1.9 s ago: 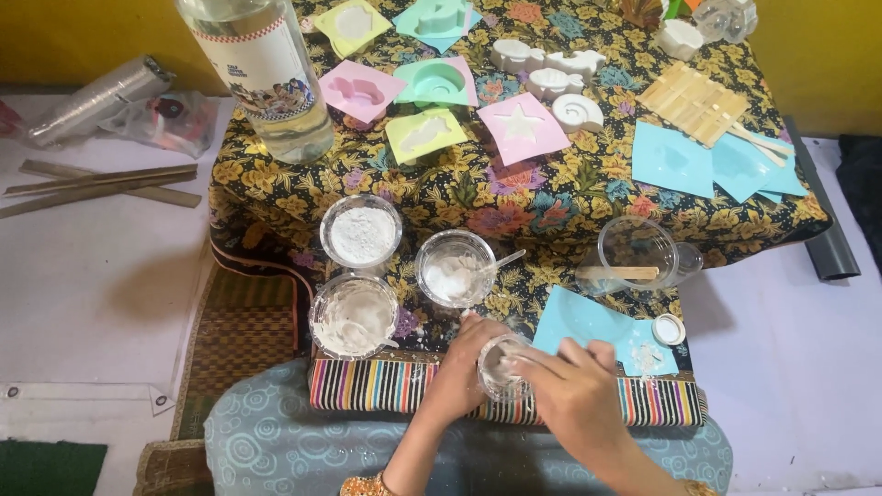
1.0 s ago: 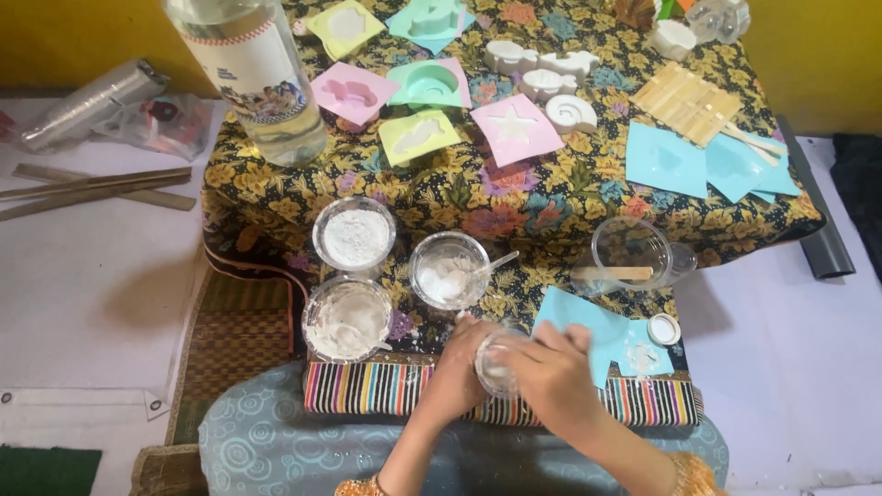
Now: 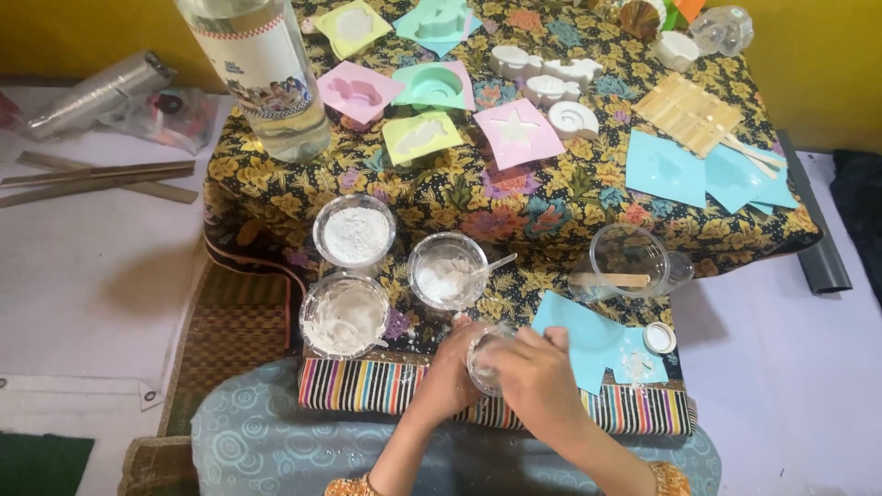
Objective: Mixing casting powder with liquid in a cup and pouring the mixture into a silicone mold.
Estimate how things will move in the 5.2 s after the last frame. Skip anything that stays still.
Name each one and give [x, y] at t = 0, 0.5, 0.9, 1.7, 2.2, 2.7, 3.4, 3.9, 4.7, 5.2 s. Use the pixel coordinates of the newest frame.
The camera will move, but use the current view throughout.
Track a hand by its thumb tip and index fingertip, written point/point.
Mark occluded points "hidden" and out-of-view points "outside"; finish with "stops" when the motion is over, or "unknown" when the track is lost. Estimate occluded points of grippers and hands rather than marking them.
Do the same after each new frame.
small clear plastic mixing cup: [493, 360] [496, 360] [489, 358] [496, 362] [495, 363] [496, 366] [490, 366] [492, 365] [484, 364] [473, 348]
plaster-coated stirring stick: [498, 365] [500, 359] [499, 360] [498, 364] [499, 363] [503, 365] [501, 373] [500, 379] [482, 376] [482, 376]
clear plastic spoon: [488, 269] [488, 269] [488, 269] [488, 269] [488, 269] [488, 269] [488, 269] [488, 269] [488, 269] [464, 277]
left hand: [502, 368]/[513, 353] [506, 370]/[510, 331] [507, 362]/[511, 355] [504, 372]/[513, 342] [505, 371]/[506, 336] [494, 381]/[504, 335] [503, 373]/[497, 337] [506, 371]/[501, 338] [490, 366]/[490, 336] [493, 361]/[480, 320]
right hand: [487, 356]/[477, 368] [533, 348]/[503, 360] [481, 357]/[472, 359] [535, 358]/[508, 366] [532, 348]/[510, 361] [528, 354]/[509, 363] [491, 371]/[481, 384] [531, 386]/[507, 389] [528, 339]/[528, 329] [471, 270]/[462, 273]

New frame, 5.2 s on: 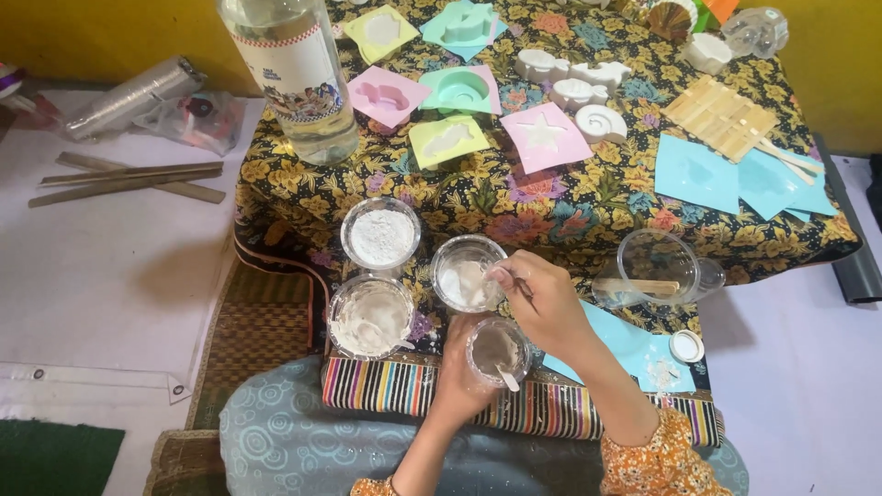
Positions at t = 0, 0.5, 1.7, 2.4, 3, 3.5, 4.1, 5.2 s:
plaster-coated stirring stick: [507, 378] [507, 378] [507, 378] [507, 378] [507, 378] [507, 378] [507, 365] [510, 358]
clear plastic spoon: [489, 281] [503, 273] [533, 365] [532, 377] [536, 367] [519, 280] [511, 261] [511, 261]
left hand: [518, 366]/[505, 324] [517, 373]/[505, 326] [519, 370]/[510, 331] [524, 371]/[509, 338] [522, 376]/[507, 327] [517, 374]/[507, 326] [528, 375]/[519, 345] [531, 378]/[525, 344]
right hand: [497, 274]/[488, 277] [530, 260]/[515, 276] [569, 395]/[557, 398] [567, 408]/[551, 410] [578, 390]/[564, 398] [552, 279]/[539, 297] [523, 366]/[511, 363] [540, 350]/[519, 364]

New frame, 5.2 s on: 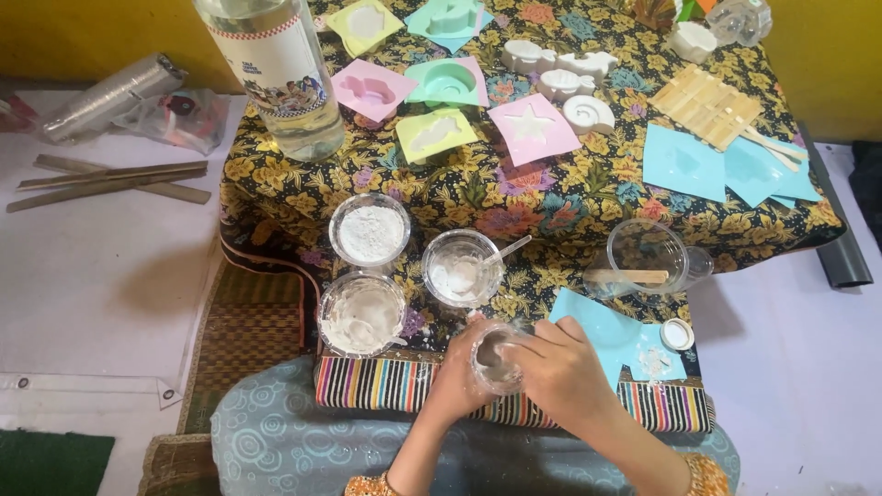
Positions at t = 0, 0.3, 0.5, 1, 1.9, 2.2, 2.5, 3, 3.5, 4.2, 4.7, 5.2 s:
small clear plastic mixing cup: [499, 360] [498, 356] [501, 356] [500, 356] [503, 361] [505, 359] [499, 357] [496, 345] [489, 340] [493, 345] [472, 354] [507, 368]
plaster-coated stirring stick: [503, 351] [499, 349] [495, 361] [508, 364] [498, 354] [504, 352] [498, 369] [501, 374] [501, 374] [501, 374] [501, 374] [525, 387]
pink silicone mold with dolphin-shaped cavity: [371, 88] [371, 88] [371, 88] [371, 88] [371, 88] [371, 88] [371, 88] [371, 88] [366, 91] [595, 246] [543, 340] [551, 337]
left hand: [523, 371]/[517, 338] [524, 372]/[517, 348] [528, 387]/[516, 327] [527, 379]/[516, 341] [530, 387]/[523, 339] [527, 376]/[520, 335] [507, 369]/[505, 329] [520, 365]/[499, 320] [520, 363]/[492, 304] [518, 365]/[504, 321] [509, 369]/[478, 325] [534, 380]/[515, 333]
right hand: [532, 343]/[512, 358] [516, 348]/[506, 354] [512, 359]/[494, 365] [537, 356]/[524, 373] [521, 346]/[508, 359] [533, 350]/[519, 362] [519, 366]/[505, 379] [410, 107]/[418, 81] [375, 77]/[401, 84] [627, 237]/[617, 242] [556, 323]/[558, 309] [537, 403]/[528, 389]

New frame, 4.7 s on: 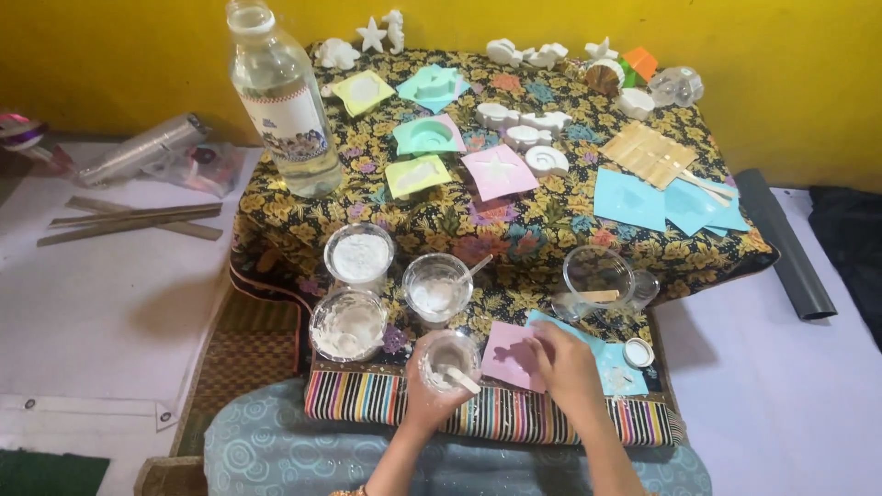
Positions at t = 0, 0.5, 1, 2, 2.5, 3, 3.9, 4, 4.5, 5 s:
small clear plastic mixing cup: [449, 364] [477, 369] [492, 356] [490, 350] [479, 340] [461, 354] [436, 345] [433, 344] [418, 339] [418, 339]
plaster-coated stirring stick: [462, 379] [488, 380] [519, 377] [554, 353] [523, 361] [414, 309] hidden hidden hidden hidden
plaster-coated clear plastic spoon: hidden hidden hidden hidden hidden hidden [367, 336] [371, 335] [381, 357] [439, 341]
left hand: [482, 377]/[454, 337] [502, 383]/[484, 340] [514, 382]/[498, 332] [510, 371]/[488, 326] [512, 367]/[496, 324] [494, 370]/[478, 321] [481, 364]/[459, 307] [470, 366]/[449, 309] [377, 353]/[305, 332] [381, 348]/[315, 318]
right hand: [527, 340]/[530, 328] [502, 401]/[494, 388] [551, 409]/[542, 406] [590, 341]/[587, 336] [562, 404]/[554, 401] [450, 312]/[442, 309] [366, 343]/[362, 331] [372, 327]/[371, 319] [398, 378]/[383, 369] [486, 367]/[480, 365]

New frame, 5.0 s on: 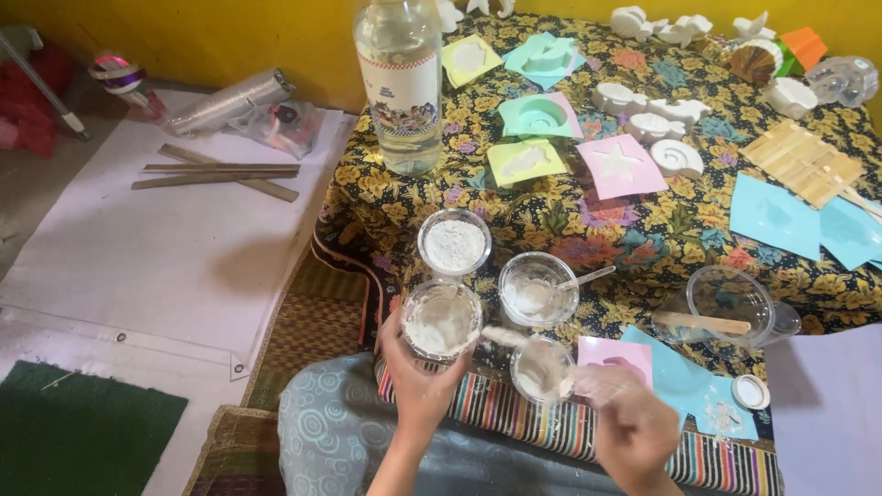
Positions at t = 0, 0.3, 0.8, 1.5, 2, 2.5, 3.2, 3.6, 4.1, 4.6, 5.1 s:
small clear plastic mixing cup: [542, 369] [544, 366] [584, 417] [621, 395] [588, 375] [550, 364] [536, 363] stops
plaster-coated clear plastic spoon: [531, 349] [615, 377] [571, 427] [601, 415] [595, 393] [650, 393] [644, 375] [654, 380] [654, 383] [646, 381] [644, 379]
left hand: [469, 348]/[400, 303] [552, 410]/[503, 358] [587, 411]/[576, 377] [610, 370]/[619, 371] [597, 393]/[581, 339] [578, 404]/[553, 336] [598, 417]/[594, 436] [587, 385]/[596, 409] [584, 385]/[593, 395] stops
right hand: [594, 394]/[585, 389] [699, 399]/[673, 414] [586, 453]/[577, 436] [620, 419]/[606, 405] [644, 422]/[638, 411] [719, 421]/[707, 412] [690, 395]/[667, 394] [704, 407]/[678, 402] [714, 408]/[690, 402] [698, 403]/[670, 396] [683, 391]/[663, 389]

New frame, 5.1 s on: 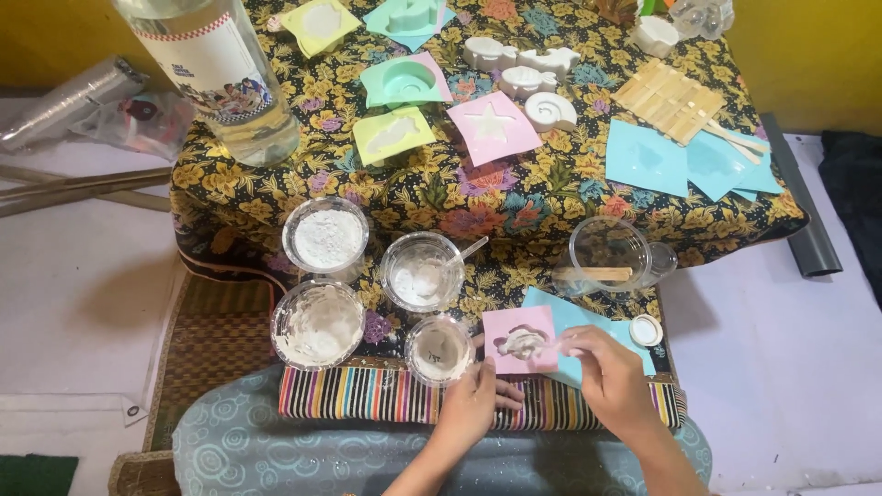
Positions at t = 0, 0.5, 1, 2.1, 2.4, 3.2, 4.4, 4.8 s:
small clear plastic mixing cup: [440, 349] [440, 349] [440, 349] [445, 404] [454, 412] [470, 415] [435, 364] [418, 348]
plaster-coated clear plastic spoon: [546, 343] [564, 338] [556, 336] [444, 417] [457, 424] [477, 426] [536, 369] [552, 344]
left hand: [493, 362]/[507, 370] [493, 360]/[508, 366] [495, 361]/[506, 367] [465, 389]/[452, 370] [474, 404]/[466, 370] [488, 397]/[469, 376] [455, 384]/[428, 331] [439, 383]/[383, 348]
right hand: [582, 348]/[563, 350] [617, 355]/[594, 355] [607, 345]/[584, 348] [454, 436]/[454, 443] [487, 450]/[476, 445] [491, 446]/[486, 436] [599, 378]/[589, 373] [622, 358]/[596, 368]

